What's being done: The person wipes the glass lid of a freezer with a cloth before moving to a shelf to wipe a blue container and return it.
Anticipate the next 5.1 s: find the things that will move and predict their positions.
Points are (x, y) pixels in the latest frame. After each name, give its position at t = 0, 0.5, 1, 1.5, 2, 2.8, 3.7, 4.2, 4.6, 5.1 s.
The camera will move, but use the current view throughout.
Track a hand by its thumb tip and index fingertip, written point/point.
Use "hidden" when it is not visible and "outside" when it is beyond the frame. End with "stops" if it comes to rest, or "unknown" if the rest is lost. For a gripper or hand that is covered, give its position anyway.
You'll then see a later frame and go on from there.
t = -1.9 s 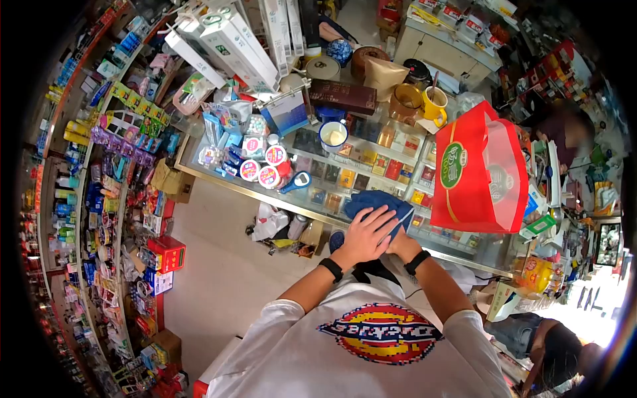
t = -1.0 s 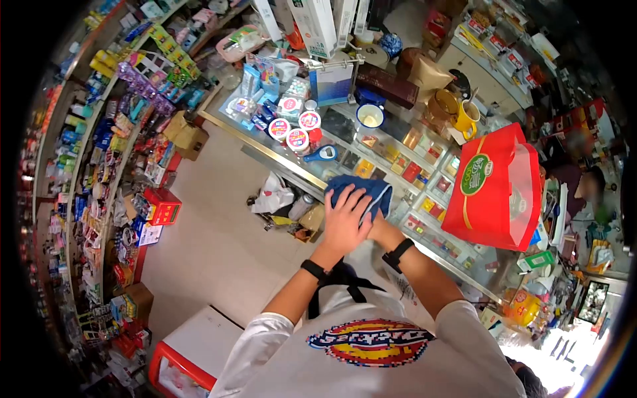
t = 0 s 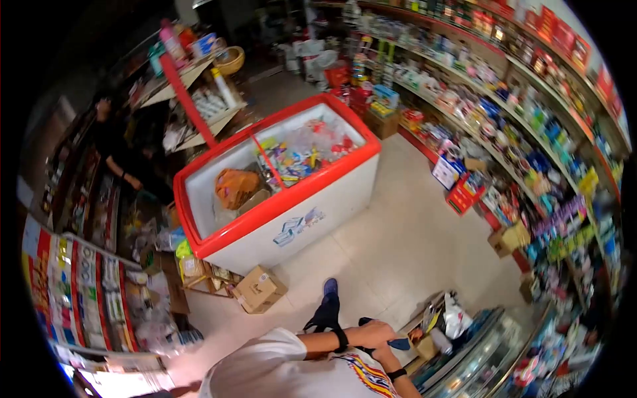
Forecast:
dark blue cloth with white trim: (397, 343) (345, 220) (324, 201) (340, 160) (355, 142) (334, 169) (244, 213) (209, 229) (203, 227) (201, 224)
left hand: (384, 341)/(386, 338) (322, 217)/(324, 211) (312, 187)/(318, 179) (316, 175)/(318, 169) (336, 145)/(333, 138) (335, 177)/(338, 163) (249, 231)/(245, 221) (213, 241)/(207, 237) (207, 231)/(196, 234) (211, 233)/(199, 236)
right hand: (365, 343)/(363, 333) (350, 237)/(349, 229) (333, 208)/(327, 207) (361, 151)/(360, 148) (367, 146)/(367, 136) (342, 172)/(343, 158) (244, 218)/(235, 210) (210, 237)/(200, 229) (207, 227)/(198, 221) (201, 218)/(195, 212)

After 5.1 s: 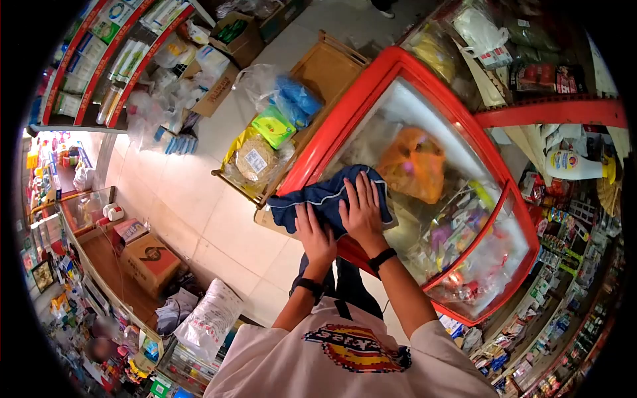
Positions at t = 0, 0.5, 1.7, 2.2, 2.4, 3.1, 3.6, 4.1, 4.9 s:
dark blue cloth with white trim: (331, 200) (349, 173) (402, 81) (408, 88) (425, 104) (487, 168) (477, 177) (394, 138) (431, 224)
left hand: (325, 222)/(309, 201) (349, 184)/(330, 163) (418, 91)/(409, 69) (410, 90)/(405, 72) (428, 113)/(422, 92) (501, 192)/(501, 174) (484, 205)/(488, 185) (386, 150)/(384, 126) (431, 251)/(432, 238)
right hand: (343, 198)/(348, 175) (363, 166)/(372, 142) (405, 103)/(417, 82) (410, 104)/(423, 88) (432, 125)/(439, 108) (488, 194)/(501, 182) (469, 198)/(488, 190) (399, 158)/(418, 141) (440, 256)/(455, 243)

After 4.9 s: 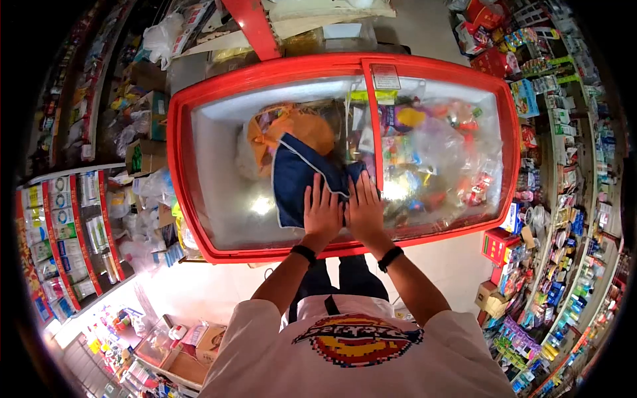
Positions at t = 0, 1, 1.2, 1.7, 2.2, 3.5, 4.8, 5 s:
dark blue cloth with white trim: (309, 181) (219, 233) (229, 245) (330, 240) (397, 234) (397, 82) (490, 99) (497, 124)
left hand: (340, 201)/(333, 187) (243, 245)/(226, 235) (250, 253)/(234, 246) (353, 259)/(344, 250) (395, 255)/(399, 245) (392, 96)/(382, 79) (492, 108)/(485, 95) (496, 139)/(490, 125)
right hand: (345, 200)/(350, 175) (226, 249)/(219, 231) (249, 260)/(240, 246) (357, 258)/(357, 243) (420, 254)/(424, 242) (395, 89)/(401, 66) (494, 108)/(495, 92) (504, 134)/(506, 118)

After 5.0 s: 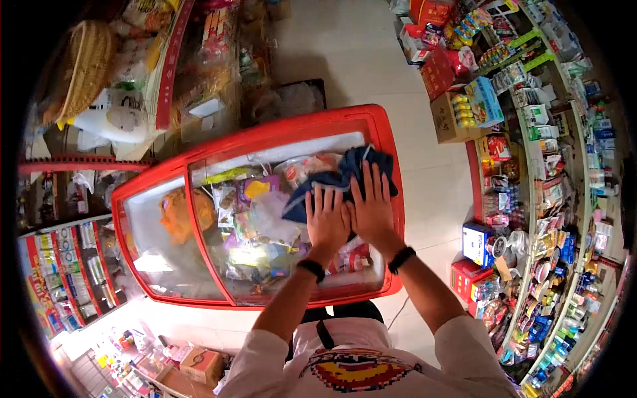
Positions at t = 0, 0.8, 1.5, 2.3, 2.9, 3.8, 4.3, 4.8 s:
dark blue cloth with white trim: (342, 182) (347, 225) (264, 250) (275, 273) (374, 263) (368, 211) (365, 191) (373, 233)
left hand: (344, 204)/(337, 185) (347, 249)/(344, 230) (255, 258)/(251, 242) (282, 294)/(269, 288) (378, 284)/(377, 267) (376, 231)/(377, 206) (378, 219)/(377, 189) (381, 251)/(391, 228)
right hand: (350, 197)/(356, 171) (350, 245)/(359, 221) (263, 253)/(278, 232) (276, 298)/(267, 285) (384, 280)/(390, 264) (379, 210)/(390, 188) (374, 188)/(384, 163) (385, 245)/(396, 222)

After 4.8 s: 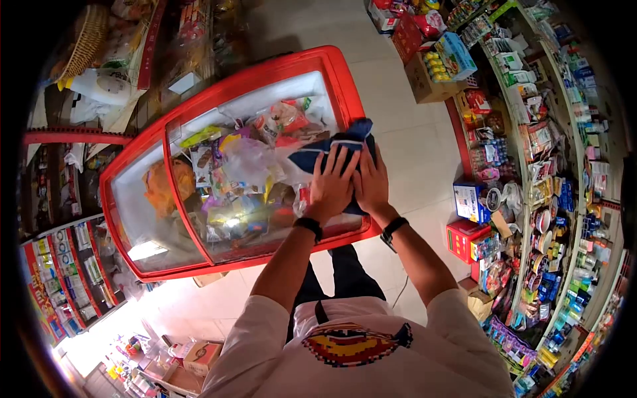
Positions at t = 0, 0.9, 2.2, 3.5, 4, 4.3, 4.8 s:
dark blue cloth with white trim: (338, 157) (261, 242) (125, 289) (108, 284) (89, 253) (84, 234) (79, 213)
left hand: (351, 178)/(356, 149) (302, 255)/(308, 240) (180, 278)/(169, 267) (154, 275)/(145, 268) (130, 229)/(124, 222) (124, 215)/(121, 208) (116, 192)/(113, 184)
right hand: (353, 169)/(361, 143) (315, 255)/(319, 230) (198, 282)/(182, 276) (165, 288)/(160, 279) (137, 250)/(135, 235) (129, 225)/(125, 210) (123, 206)/(119, 190)

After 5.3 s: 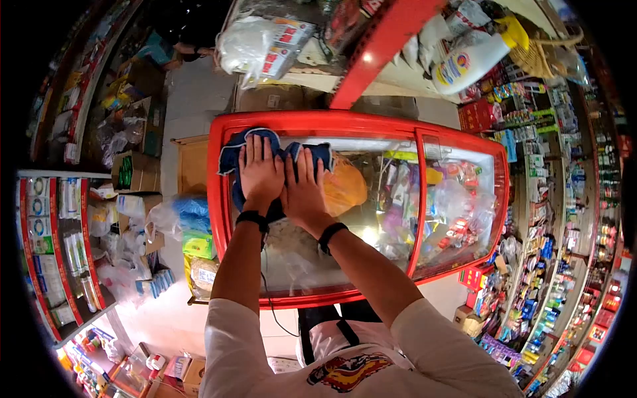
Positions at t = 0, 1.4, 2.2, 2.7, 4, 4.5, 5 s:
dark blue cloth with white trim: (273, 163) (387, 285) (413, 321) stops
left hand: (277, 154)/(264, 135) (334, 294)/(339, 280) (292, 320)/(291, 314) (299, 326)/(298, 320) (299, 319)/(296, 314) (302, 316)/(299, 309) (306, 313)/(304, 309)

